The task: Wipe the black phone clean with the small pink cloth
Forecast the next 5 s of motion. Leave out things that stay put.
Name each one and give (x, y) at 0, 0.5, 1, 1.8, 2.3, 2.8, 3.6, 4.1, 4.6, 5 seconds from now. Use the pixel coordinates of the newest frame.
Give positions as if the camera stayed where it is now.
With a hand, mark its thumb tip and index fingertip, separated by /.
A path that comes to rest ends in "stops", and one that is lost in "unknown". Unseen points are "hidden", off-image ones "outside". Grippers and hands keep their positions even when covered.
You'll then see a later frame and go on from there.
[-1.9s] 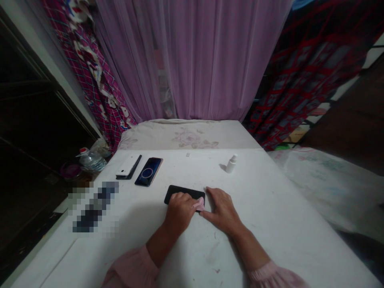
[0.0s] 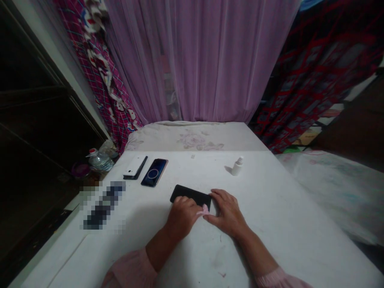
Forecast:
black phone: (191, 198) (191, 200) (191, 199) (191, 201) (189, 202) (191, 202) (191, 198) (191, 200) (195, 189) (197, 188)
small pink cloth: (203, 210) (175, 198) (175, 186) (199, 192) (172, 189) (170, 203) (203, 212) (196, 187) (177, 182) (184, 186)
left hand: (202, 212)/(201, 213) (173, 198)/(174, 200) (174, 184)/(175, 186) (198, 190)/(197, 193) (171, 189)/(172, 191) (169, 204)/(167, 210) (203, 210)/(201, 215) (195, 186)/(194, 189) (176, 181)/(176, 182) (182, 188)/(184, 188)
right hand: (207, 214)/(208, 195) (207, 215)/(208, 195) (207, 214)/(208, 195) (208, 214)/(208, 195) (208, 215)/(207, 196) (207, 215)/(207, 196) (206, 212)/(207, 194) (208, 213)/(208, 194) (209, 203)/(210, 187) (208, 202)/(212, 188)

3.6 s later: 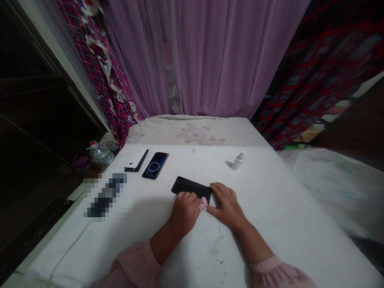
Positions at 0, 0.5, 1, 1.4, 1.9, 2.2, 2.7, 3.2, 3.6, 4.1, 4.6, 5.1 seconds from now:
black phone: (191, 190) (191, 193) (195, 183) (197, 181) (195, 184) (196, 183) (196, 183) (196, 183) (198, 184) (197, 183) stops
small pink cloth: (203, 204) (197, 181) (178, 175) (184, 179) (194, 189) (192, 183) (200, 183) (194, 171) (200, 174) (197, 176) (188, 170) (179, 173)
left hand: (203, 202)/(201, 207) (196, 179)/(194, 182) (177, 174)/(177, 175) (183, 181)/(184, 181) (191, 191)/(194, 188) (189, 184)/(189, 185) (197, 185)/(197, 187) (193, 170)/(191, 174) (197, 173)/(196, 177) (197, 177)/(196, 179) (187, 170)/(186, 173) (178, 173)/(177, 175)
right hand: (206, 204)/(207, 187) (208, 206)/(208, 188) (209, 196)/(211, 181) (208, 195)/(212, 182) (203, 200)/(212, 187) stops

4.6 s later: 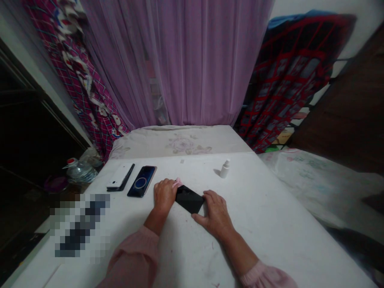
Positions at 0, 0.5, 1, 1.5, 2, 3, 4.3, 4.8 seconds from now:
small pink cloth: (177, 183) (168, 188) (165, 192) (173, 181) (191, 192) (162, 198) (186, 203) (189, 206)
left hand: (176, 184)/(175, 187) (167, 188)/(166, 190) (162, 192)/(162, 194) (172, 181)/(172, 183) (190, 191)/(191, 191) (160, 197)/(161, 200) (184, 203)/(184, 204) (188, 204)/(186, 206)

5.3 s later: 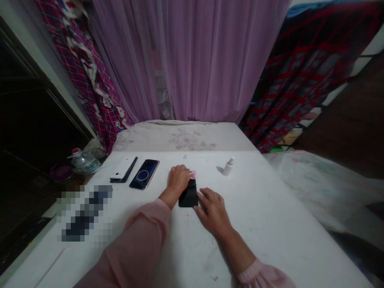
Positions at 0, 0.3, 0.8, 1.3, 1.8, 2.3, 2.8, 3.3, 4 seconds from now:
black phone: (188, 189) (188, 189) (188, 187) (185, 188) (192, 197) (194, 194) (193, 197) (195, 206) (192, 205)
small pink cloth: (192, 174) (191, 198) (187, 174) (171, 187) (174, 198) (178, 201) (182, 186) (185, 191) (174, 192)
left hand: (192, 173)/(189, 177) (190, 197)/(189, 198) (185, 172)/(186, 174) (170, 186)/(169, 188) (169, 196)/(173, 196) (175, 202)/(177, 204) (177, 185)/(183, 182) (183, 197)/(186, 194) (171, 190)/(175, 191)
right hand: (198, 206)/(196, 193) (197, 206)/(197, 194) (194, 206)/(197, 193) (197, 203)/(202, 190) (207, 201)/(208, 200) (195, 207)/(201, 191) (205, 214)/(200, 193) (209, 219)/(199, 198) (208, 218)/(203, 203)

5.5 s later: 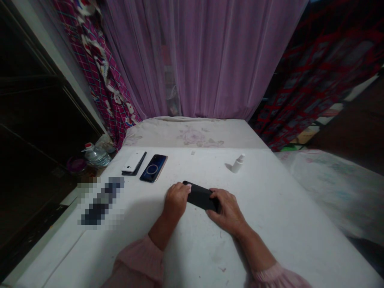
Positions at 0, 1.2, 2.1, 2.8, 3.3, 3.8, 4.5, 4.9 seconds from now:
black phone: (200, 197) (199, 194) (200, 193) (197, 191) (197, 192) (198, 193) (198, 192) (201, 188)
small pink cloth: (188, 188) (195, 195) (186, 173) (173, 191) (186, 175) (203, 184) (178, 183) (183, 181)
left hand: (188, 188)/(191, 190) (194, 196)/(197, 197) (186, 173)/(188, 173) (174, 189)/(175, 189) (186, 174)/(188, 176) (202, 183)/(205, 185) (178, 182)/(180, 182) (184, 181)/(184, 182)
right hand: (212, 210)/(211, 199) (208, 208)/(211, 198) (209, 207)/(210, 198) (207, 208)/(210, 198) (207, 209)/(209, 199) (208, 208)/(211, 197) (209, 206)/(211, 198) (202, 204)/(209, 196)

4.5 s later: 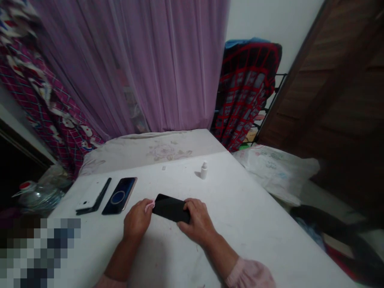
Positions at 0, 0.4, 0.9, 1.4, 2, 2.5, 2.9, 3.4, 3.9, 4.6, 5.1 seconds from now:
small pink cloth: (150, 206) (156, 202) (162, 211) (156, 217) (173, 196) (159, 195) (151, 208) (163, 209) (173, 213) (192, 202) (185, 195)
left hand: (150, 204)/(153, 204) (156, 202)/(157, 202) (162, 212)/(165, 211) (156, 217)/(159, 217) (173, 197)/(175, 196) (158, 196)/(161, 196) (153, 206)/(155, 205) (162, 209)/(166, 207) (170, 213)/(174, 212) (167, 227)/(167, 203) (163, 227)/(157, 209)
right hand: (184, 222)/(184, 212) (177, 222)/(183, 210) (181, 222)/(180, 214) (169, 222)/(178, 206) (187, 222)/(184, 211) (186, 221)/(185, 212) (183, 219)/(185, 211) (181, 215)/(183, 221) (175, 215)/(175, 205) (194, 205)/(191, 199) (187, 198)/(182, 192)

